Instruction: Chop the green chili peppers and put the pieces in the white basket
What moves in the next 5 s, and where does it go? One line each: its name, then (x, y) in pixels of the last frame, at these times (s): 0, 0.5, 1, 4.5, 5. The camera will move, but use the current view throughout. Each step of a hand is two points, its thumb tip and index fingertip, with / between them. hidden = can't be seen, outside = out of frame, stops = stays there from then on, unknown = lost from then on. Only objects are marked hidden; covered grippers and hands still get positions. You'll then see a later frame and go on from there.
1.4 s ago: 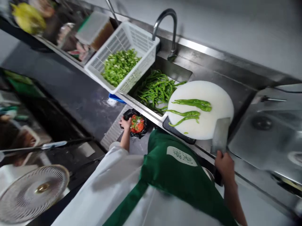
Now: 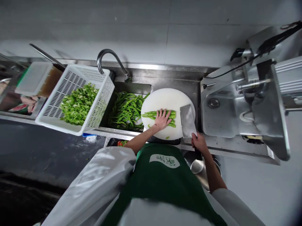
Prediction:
steel cleaver with black handle: (188, 124) (189, 125) (185, 124) (174, 131) (171, 129)
bunch of green chili peppers: (161, 117) (163, 118) (163, 117) (171, 124) (171, 124)
left hand: (171, 119)/(171, 110) (178, 121)/(178, 112) (179, 121)/(177, 111) (169, 123)/(167, 113) (168, 121)/(166, 112)
right hand: (191, 132)/(190, 137) (189, 131)/(188, 136) (185, 128)/(185, 134) (174, 139)/(176, 144) (172, 140)/(172, 145)

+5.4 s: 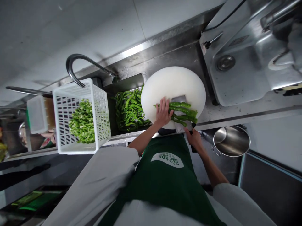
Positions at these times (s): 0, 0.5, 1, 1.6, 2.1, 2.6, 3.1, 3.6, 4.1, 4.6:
steel cleaver with black handle: (180, 117) (179, 117) (175, 118) (172, 116) (168, 112) (171, 113) (215, 119) (205, 105) (187, 100) (187, 98)
bunch of green chili peppers: (180, 112) (180, 112) (179, 113) (177, 112) (176, 111) (177, 101) (174, 104) (177, 109) (170, 103) (168, 104)
left hand: (173, 111)/(168, 101) (173, 111)/(168, 100) (171, 112)/(165, 101) (167, 112)/(162, 101) (168, 113)/(163, 101) (168, 108)/(167, 98) (170, 94)/(164, 86) (180, 119)/(180, 103) (176, 107)/(168, 95) (174, 105)/(170, 95)

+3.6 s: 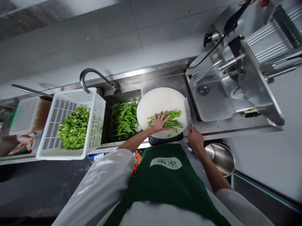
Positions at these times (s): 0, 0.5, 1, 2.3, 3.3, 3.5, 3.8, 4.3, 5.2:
steel cleaver with black handle: (189, 117) (175, 113) (174, 111) (164, 108) (161, 109) (161, 112) (157, 109) (154, 112) (151, 114)
bunch of green chili peppers: (167, 120) (161, 114) (160, 115) stops
left hand: (169, 129)/(170, 115) (166, 118)/(160, 107) (164, 116)/(161, 108) (163, 117)/(159, 109) (158, 117)/(154, 109) (157, 118)/(152, 110) (157, 118)/(153, 110) (155, 119)/(151, 112) (149, 120)/(144, 113)
right hand: (189, 131)/(191, 132) (181, 127)/(183, 126) (179, 122)/(180, 123) (170, 118)/(171, 119) (167, 117)/(169, 117) (168, 121)/(170, 121) (163, 119)/(165, 119) (161, 122)/(163, 121) (157, 123)/(160, 124)

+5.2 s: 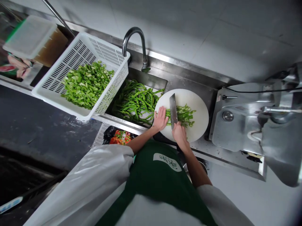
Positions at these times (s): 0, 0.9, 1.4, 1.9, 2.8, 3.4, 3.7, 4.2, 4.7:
steel cleaver with black handle: (174, 113) (170, 114) (166, 115) (202, 118) (202, 133) (193, 127) (196, 126) (190, 120) (88, 92)
bunch of green chili peppers: (180, 116) (178, 117) (180, 116) (184, 116) (184, 113) (189, 112) (192, 113) (190, 111) (74, 77)
left hand: (168, 117)/(166, 108) (160, 116)/(158, 107) (163, 121)/(162, 112) (178, 115)/(174, 105) (178, 119)/(177, 110) (197, 126)/(194, 117) (199, 127)/(197, 119) (194, 123)/(194, 113) (91, 81)/(86, 74)
right hand: (176, 125)/(177, 126) (172, 125)/(172, 125) (169, 125)/(170, 125) (204, 131)/(205, 130) (198, 140)/(200, 144) (187, 132)/(189, 135) (190, 134)/(190, 136) (182, 132)/(184, 135) (93, 102)/(97, 102)

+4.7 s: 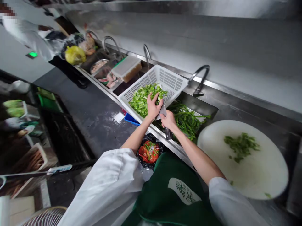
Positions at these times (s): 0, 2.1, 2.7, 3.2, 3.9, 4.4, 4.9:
steel cleaver with black handle: (160, 107) (280, 206) (269, 177) (255, 163) (224, 133) (157, 88) (178, 105)
small heap of green chili pieces: (242, 146) (261, 154) (279, 171) (294, 164) (249, 128) (149, 94) hidden
left hand: (163, 99)/(160, 93) (260, 144)/(257, 140) (235, 171)/(242, 153) (257, 169)/(258, 157) (231, 135)/(230, 125) (148, 87)/(147, 86) (155, 93)/(153, 90)
right hand: (160, 115)/(164, 116) (274, 216)/outside (262, 188)/(266, 196) (246, 174)/(250, 179) (214, 144)/(216, 147) (158, 98)/(159, 97) (182, 119)/(186, 121)

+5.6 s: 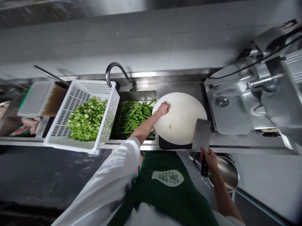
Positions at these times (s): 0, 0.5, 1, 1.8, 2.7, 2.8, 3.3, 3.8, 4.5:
steel cleaver with black handle: (201, 138) (176, 125) (192, 119) (185, 115) (187, 117) stops
small green chili piece: (166, 104) (124, 113) hidden hidden hidden hidden hidden hidden hidden
handful of long green chili peppers: hidden hidden hidden hidden hidden hidden (147, 117) (144, 105) (156, 109)
left hand: (172, 109)/(170, 109) (131, 112)/(130, 110) (87, 122)/(86, 120) (137, 138)/(136, 131) (141, 116)/(139, 106) (141, 114)/(140, 105) (146, 123)/(145, 118) (144, 112)/(144, 109) (150, 117)/(156, 114)
right hand: (200, 147)/(205, 153) (172, 134)/(176, 136) (188, 126)/(194, 128) (185, 128)/(190, 126) (182, 130)/(190, 129) stops

